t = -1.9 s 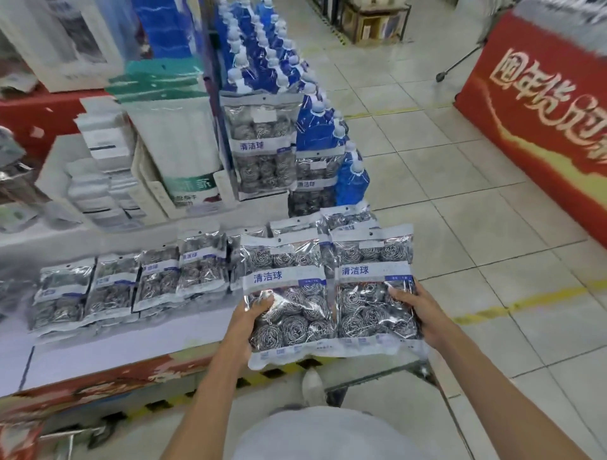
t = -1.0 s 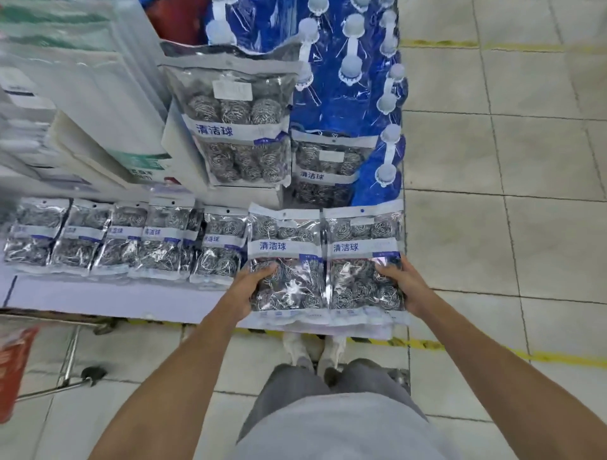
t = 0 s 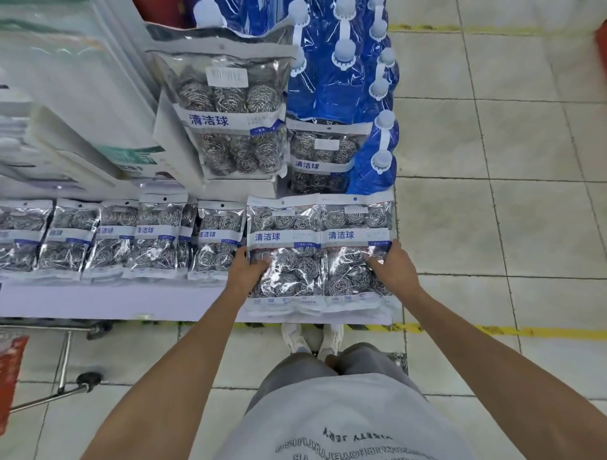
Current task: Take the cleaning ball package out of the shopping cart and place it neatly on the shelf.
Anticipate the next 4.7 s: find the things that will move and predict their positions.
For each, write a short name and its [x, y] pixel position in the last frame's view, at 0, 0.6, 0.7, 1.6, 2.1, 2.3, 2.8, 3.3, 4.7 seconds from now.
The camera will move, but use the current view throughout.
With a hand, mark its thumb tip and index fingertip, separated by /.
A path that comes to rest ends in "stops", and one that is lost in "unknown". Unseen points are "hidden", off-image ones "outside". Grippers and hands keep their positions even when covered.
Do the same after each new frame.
large steel scourer pack: [358, 249] [361, 232] stops
left hand: [273, 258]/[255, 248] [216, 329]/[195, 317] [197, 364]/[187, 357] outside outside outside outside outside outside
right hand: [366, 258]/[385, 250] [293, 295]/[286, 271] [263, 315]/[253, 290] outside outside outside outside outside outside

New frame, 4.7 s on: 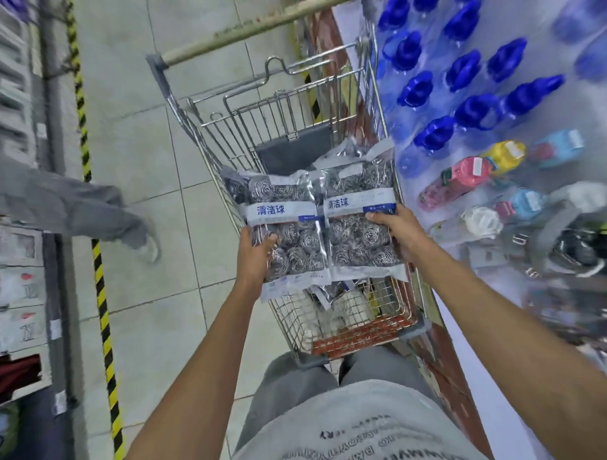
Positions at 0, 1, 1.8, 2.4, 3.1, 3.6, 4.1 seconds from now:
large steel scourer pack: [286, 230] outside outside outside outside outside outside
large steel scourer pack: [362, 216] outside outside outside outside outside outside
left hand: [273, 237]/[259, 219] outside/[448, 430] outside outside outside outside outside
right hand: [365, 218]/[372, 208] outside outside outside outside outside outside

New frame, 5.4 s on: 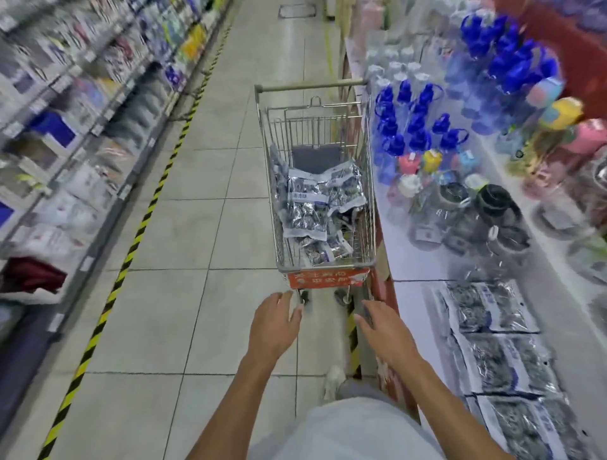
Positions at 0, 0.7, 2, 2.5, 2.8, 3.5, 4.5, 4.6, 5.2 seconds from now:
large steel scourer pack: [307, 204] [307, 204] [311, 203] [307, 194] [298, 177] [275, 188] outside outside outside
large steel scourer pack: [345, 187] [345, 187] [337, 180] [336, 174] [339, 166] [336, 197] outside outside outside
left hand: [298, 305]/[290, 295] [291, 214]/[285, 216] [306, 206]/[294, 206] [308, 194]/[294, 198] [301, 177]/[293, 186] [279, 178]/[284, 195] outside outside outside
right hand: [356, 314]/[363, 300] [326, 192]/[332, 191] [341, 185]/[349, 182] [340, 181]/[349, 177] [344, 175]/[351, 170] [342, 212]/[351, 214] outside outside outside

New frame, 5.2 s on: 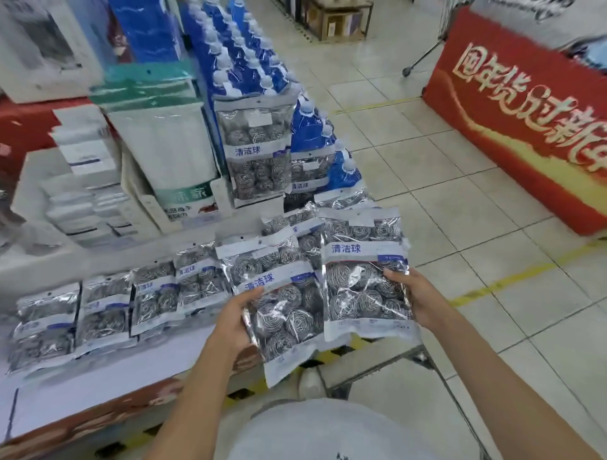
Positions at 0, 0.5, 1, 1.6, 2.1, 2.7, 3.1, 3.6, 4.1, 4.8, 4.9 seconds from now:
large steel scourer pack: [278, 299] [308, 258] [309, 248] [305, 246] [308, 241] [305, 230] stops
large steel scourer pack: [366, 273] [376, 223] [363, 219] [363, 220] [364, 209] [356, 209] stops
left hand: [270, 294]/[270, 297] [301, 243]/[298, 249] [301, 228]/[296, 237] [298, 224]/[269, 234] [294, 235]/[274, 230] [204, 409]/[191, 422] outside outside outside outside outside
right hand: [381, 275]/[380, 266] [389, 217]/[388, 214] [373, 206]/[373, 204] [374, 208]/[383, 200] [359, 214]/[356, 207] [227, 321]/[207, 307] outside outside outside outside outside

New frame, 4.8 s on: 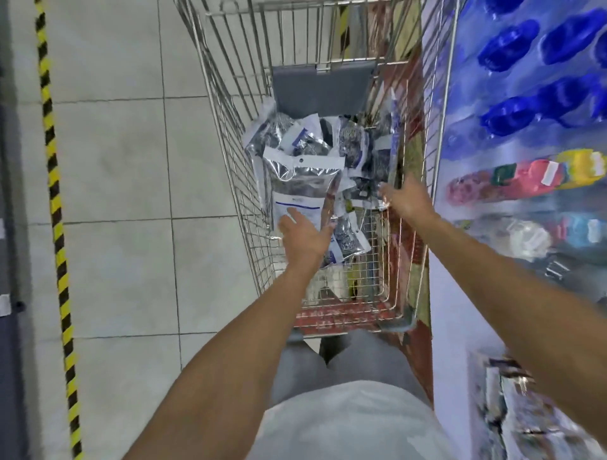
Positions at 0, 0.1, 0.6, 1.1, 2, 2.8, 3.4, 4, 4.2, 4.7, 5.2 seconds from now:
large steel scourer pack: [302, 194] [302, 194] [291, 197] [288, 219] [293, 268] [392, 449] outside outside outside outside outside
large steel scourer pack: [388, 147] [387, 145] [384, 147] [382, 160] [414, 313] outside outside outside outside outside outside
left hand: [334, 222]/[287, 209] [339, 216]/[290, 206] [331, 201]/[282, 202] [304, 219]/[289, 204] [254, 318]/[263, 302] outside outside outside outside outside outside
right hand: [382, 186]/[395, 177] [382, 176]/[396, 166] [373, 178]/[391, 159] [383, 187]/[384, 172] [417, 370]/[434, 353] outside outside outside outside outside outside

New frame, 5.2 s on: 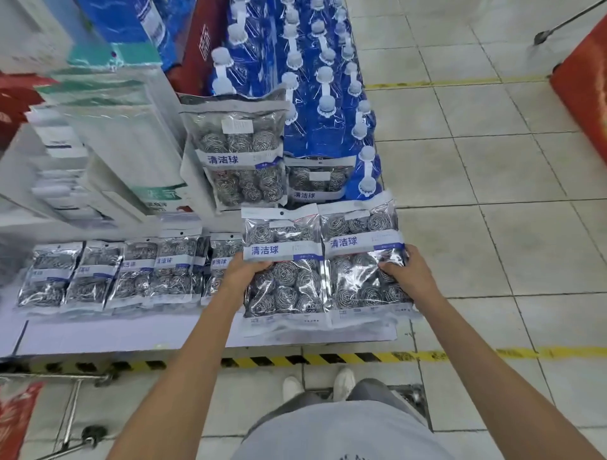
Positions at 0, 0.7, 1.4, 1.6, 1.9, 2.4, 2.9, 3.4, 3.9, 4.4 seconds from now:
large steel scourer pack: [284, 266] [286, 259] [298, 243] [298, 243] [298, 243] hidden hidden hidden hidden hidden
left hand: [272, 262]/[258, 253] [270, 260]/[258, 251] [166, 363]/[141, 356] [108, 443]/[89, 440] outside outside outside outside outside outside
right hand: [379, 262]/[394, 244] [377, 265]/[392, 248] [227, 318]/[219, 287] [144, 379]/[134, 344] outside/[17, 434] outside outside outside outside outside

